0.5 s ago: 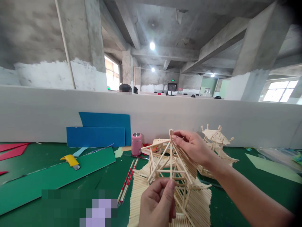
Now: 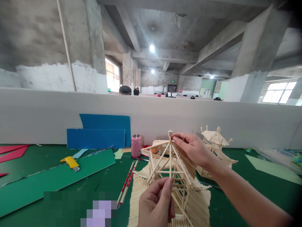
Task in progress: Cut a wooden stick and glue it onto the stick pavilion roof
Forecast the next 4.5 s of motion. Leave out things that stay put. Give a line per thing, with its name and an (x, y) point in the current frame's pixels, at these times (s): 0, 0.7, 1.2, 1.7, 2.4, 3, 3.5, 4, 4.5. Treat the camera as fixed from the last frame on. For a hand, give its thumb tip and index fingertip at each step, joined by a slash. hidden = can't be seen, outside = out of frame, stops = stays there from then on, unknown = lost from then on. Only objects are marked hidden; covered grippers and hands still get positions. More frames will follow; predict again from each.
left hand: (174, 177)/(175, 182) (176, 177)/(174, 179) (175, 177)/(174, 179) (176, 177)/(174, 179) (175, 177)/(174, 179) (177, 184)/(175, 185) (177, 193)/(176, 195) (174, 182)/(175, 185) (173, 179)/(175, 182)
right hand: (173, 138)/(167, 140) (171, 141)/(169, 143) (170, 142)/(170, 143) (171, 142)/(170, 143) (171, 141)/(169, 143) (181, 131)/(179, 130) (193, 126)/(195, 138) (170, 142)/(171, 139) (169, 142)/(170, 142)

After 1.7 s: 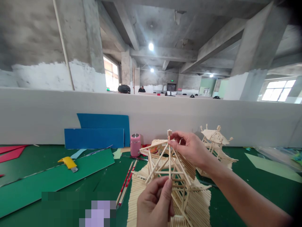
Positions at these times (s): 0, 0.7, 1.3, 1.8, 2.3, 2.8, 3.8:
left hand: (175, 178)/(173, 180) (175, 179)/(173, 180) (176, 186)/(175, 187) (176, 196)/(175, 197) (173, 183)/(175, 186) (172, 180)/(174, 183) (173, 180)/(174, 183)
right hand: (170, 142)/(169, 143) (170, 141)/(169, 143) (180, 130)/(179, 129) (193, 125)/(195, 138) (169, 141)/(170, 139) (168, 142)/(169, 142) (170, 138)/(169, 143)

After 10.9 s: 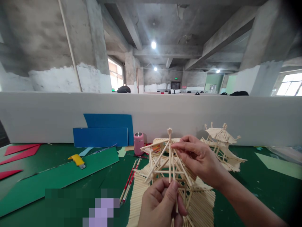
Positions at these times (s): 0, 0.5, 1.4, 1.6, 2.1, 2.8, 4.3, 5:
left hand: (181, 178)/(179, 191) (180, 181)/(178, 190) (181, 186)/(181, 191) (180, 185)/(180, 192) (179, 183)/(177, 193) stops

